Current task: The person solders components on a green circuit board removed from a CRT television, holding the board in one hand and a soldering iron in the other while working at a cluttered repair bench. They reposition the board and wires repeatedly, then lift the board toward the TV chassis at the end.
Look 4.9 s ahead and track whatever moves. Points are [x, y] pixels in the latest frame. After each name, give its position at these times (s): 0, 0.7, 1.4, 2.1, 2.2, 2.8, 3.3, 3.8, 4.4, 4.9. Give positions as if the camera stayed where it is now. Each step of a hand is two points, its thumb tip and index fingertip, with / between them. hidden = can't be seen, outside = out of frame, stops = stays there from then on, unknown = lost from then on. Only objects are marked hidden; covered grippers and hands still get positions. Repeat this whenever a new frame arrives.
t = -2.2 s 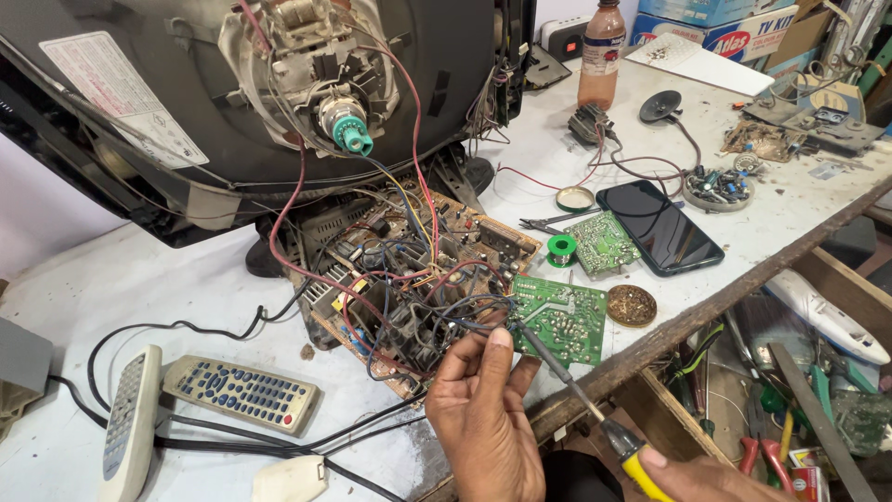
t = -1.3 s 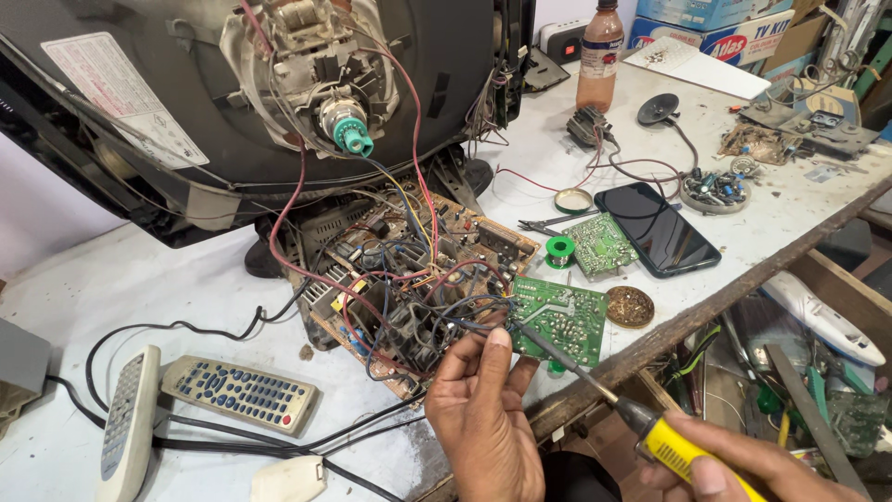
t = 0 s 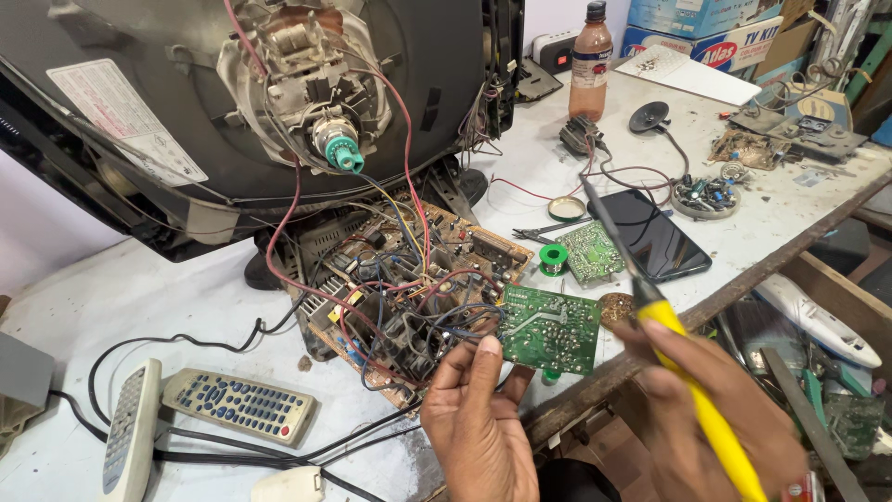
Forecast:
yellow soldering iron: [656, 314] [591, 284] [581, 286] [572, 286] [570, 286] [566, 284] stops
green circuit board with wires: [549, 332] [543, 333] [536, 333] [533, 335] [532, 335] [532, 338] stops
dark insulated wire: [461, 332] [457, 335] [474, 318] [473, 333] [471, 344] [474, 328] [473, 328] [448, 346] [465, 331] [467, 330]
left hand: [487, 345]/[487, 335] [487, 349]/[485, 336] [474, 327]/[467, 307] [471, 348]/[469, 340] [477, 349]/[468, 341] [459, 326]/[456, 312] [455, 326]/[455, 310] [471, 338]/[463, 321] [467, 333]/[459, 321] [466, 332]/[462, 322]
right hand: [655, 371]/[664, 335] [539, 379]/[588, 290] [534, 379]/[578, 292] [529, 381]/[569, 290] [528, 380]/[569, 291] [535, 385]/[570, 285] stops

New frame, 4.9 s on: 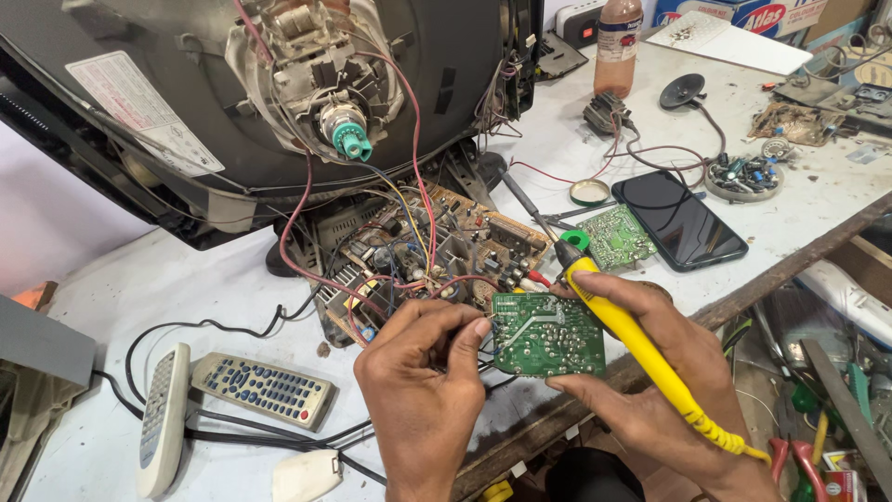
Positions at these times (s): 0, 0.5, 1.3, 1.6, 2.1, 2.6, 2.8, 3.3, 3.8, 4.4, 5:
yellow soldering iron: [583, 272] [583, 273] [584, 271] [583, 272] [580, 270] [575, 269] [576, 270] [572, 275] [572, 275] [575, 276] [621, 281]
dark insulated wire: [482, 319] [483, 319] [463, 330] [476, 324] [477, 328] [479, 328] [471, 332] [465, 339] [463, 341] [466, 344] [473, 340]
left hand: [481, 322]/[477, 311] [478, 319]/[476, 312] [479, 325]/[471, 317] [478, 346]/[477, 330] [481, 350]/[483, 343] [479, 345]/[478, 344] [491, 334]/[479, 324] [483, 332]/[482, 317] [485, 334]/[482, 324] [488, 335]/[487, 331] [494, 344]/[481, 319]
right hand: [555, 381]/[588, 275] [559, 383]/[588, 276] [562, 380]/[593, 273] [559, 383]/[591, 275] [559, 385]/[590, 273] [556, 381]/[581, 269] [557, 383]/[580, 270] [556, 388]/[578, 279] [558, 388]/[581, 278] [560, 387]/[586, 283] [591, 395]/[638, 297]

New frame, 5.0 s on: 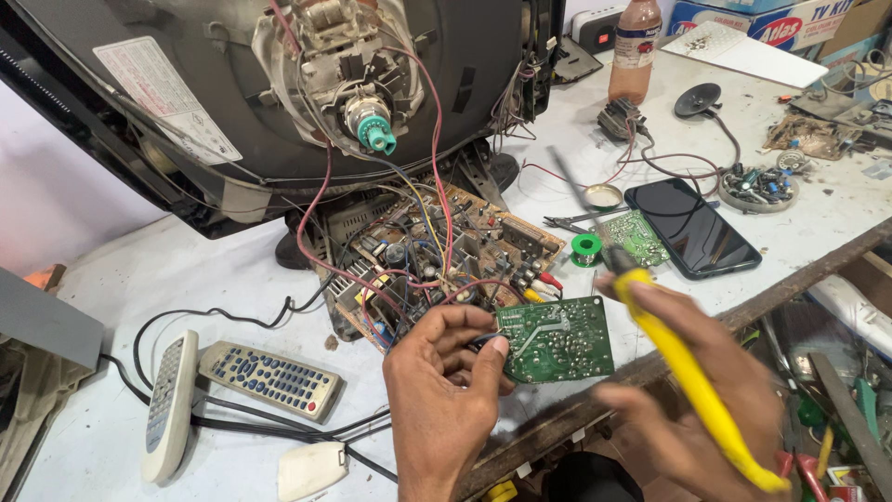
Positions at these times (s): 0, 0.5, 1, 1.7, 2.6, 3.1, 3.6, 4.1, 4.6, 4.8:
yellow soldering iron: [634, 286] [738, 448] [709, 460] [696, 473] [674, 453] [674, 449] [660, 294] [648, 280] stops
green circuit board with wires: [553, 340] [557, 327] [561, 328] [559, 324] [561, 316] [562, 316] [563, 313] stops
left hand: [502, 345]/[490, 319] [502, 332]/[497, 309] [504, 333]/[500, 308] [508, 327]/[501, 308] [508, 327]/[512, 316] [507, 326]/[513, 315] [504, 325]/[512, 317] [497, 333]/[506, 329] [493, 332]/[500, 326] [496, 331]/[500, 324]
right hand: [599, 400]/[651, 303] [750, 413]/[692, 432] [716, 419]/[714, 463] [712, 430]/[741, 448] [682, 438]/[670, 447] [710, 498]/[685, 434] [591, 364]/[645, 312] [583, 339]/[634, 277] stops

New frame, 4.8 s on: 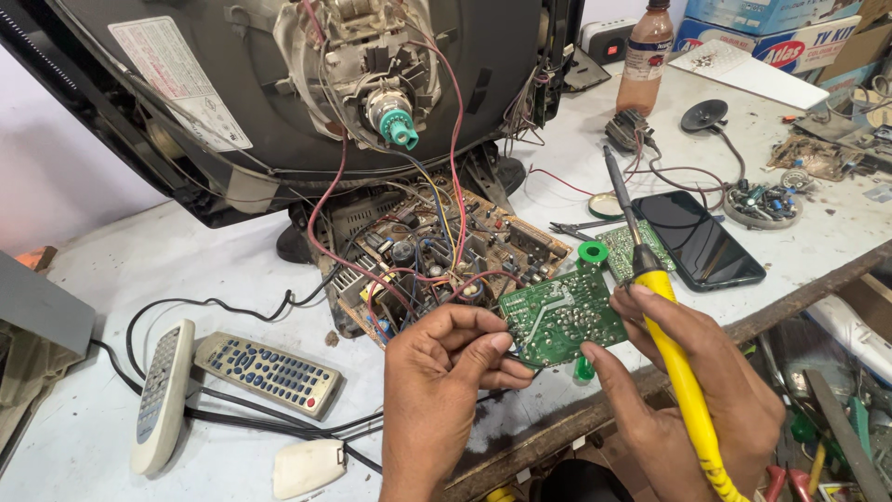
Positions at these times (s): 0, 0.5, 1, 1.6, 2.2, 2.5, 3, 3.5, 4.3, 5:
yellow soldering iron: [652, 286] [657, 299] [659, 312] [662, 323] [844, 375] [763, 363] [758, 354] [758, 355] [777, 450] [681, 460]
left hand: [499, 334]/[504, 328] [499, 333]/[502, 326] [507, 336]/[501, 323] [514, 332]/[507, 329] [512, 336]/[505, 332] [509, 332]/[502, 329] [508, 330]/[502, 327] [511, 332]/[504, 329] stops
right hand: [591, 344]/[640, 283] [592, 347]/[646, 297] [592, 361]/[641, 318] [593, 375]/[649, 337] [840, 373]/[830, 346] [796, 366]/[777, 353] [786, 351]/[771, 342] [783, 354]/[776, 345] [787, 417]/[728, 432] [711, 450]/[683, 471]

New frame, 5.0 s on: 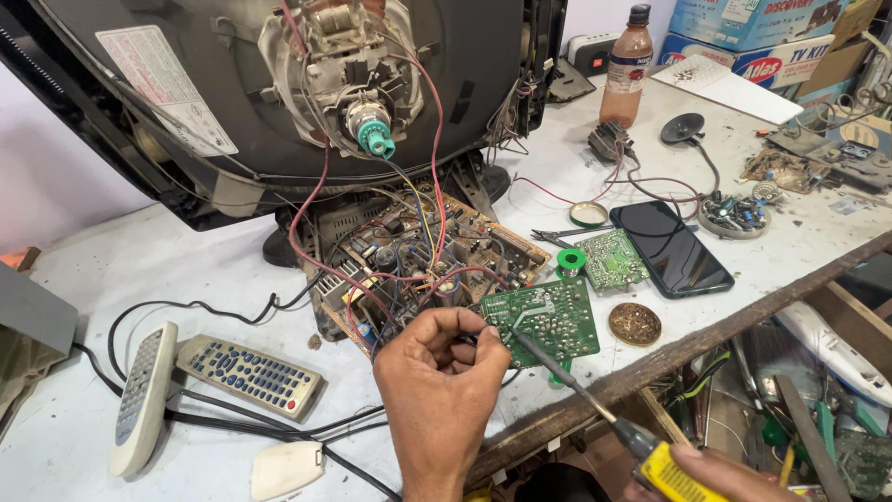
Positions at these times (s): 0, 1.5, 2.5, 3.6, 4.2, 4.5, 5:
yellow soldering iron: [661, 463] hidden [697, 460] [702, 476] [675, 464] [632, 312] [552, 259]
dark insulated wire: [468, 336] [469, 339] [469, 338] [475, 331] [488, 329] [480, 327] [485, 333]

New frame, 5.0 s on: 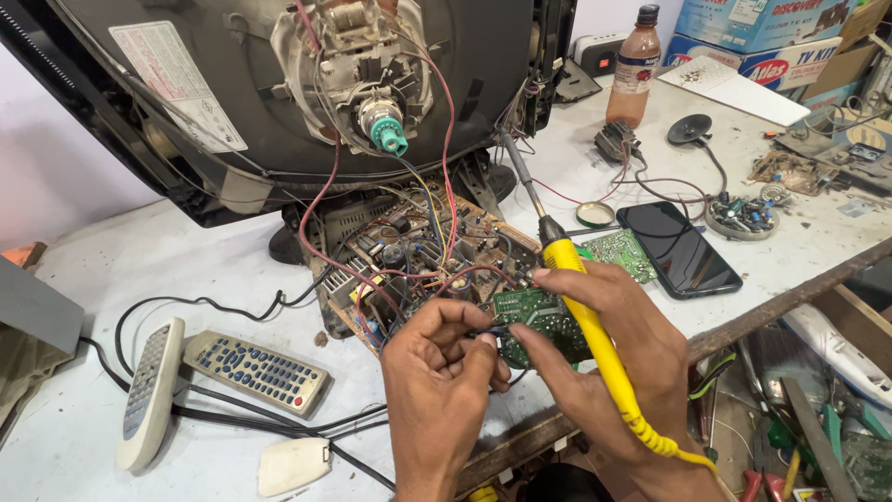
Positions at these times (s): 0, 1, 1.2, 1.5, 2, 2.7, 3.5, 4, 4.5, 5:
yellow soldering iron: [562, 258] [659, 294] [711, 378] [723, 439] [723, 443] [724, 448] [693, 468] [660, 469] [654, 469] [651, 471]
green circuit board with wires: [542, 325] [554, 329] [556, 326] stops
left hand: [489, 337]/[487, 325] [492, 330]/[491, 327] [493, 328]/[491, 324] [500, 333]/[490, 322] [492, 336]/[492, 324] [496, 331]/[488, 318] [503, 329]/[495, 292] [506, 330]/[499, 298] stops
right hand: [518, 330]/[550, 273] [664, 341]/[679, 300] [754, 414]/[737, 371] [794, 456]/[739, 415] unknown

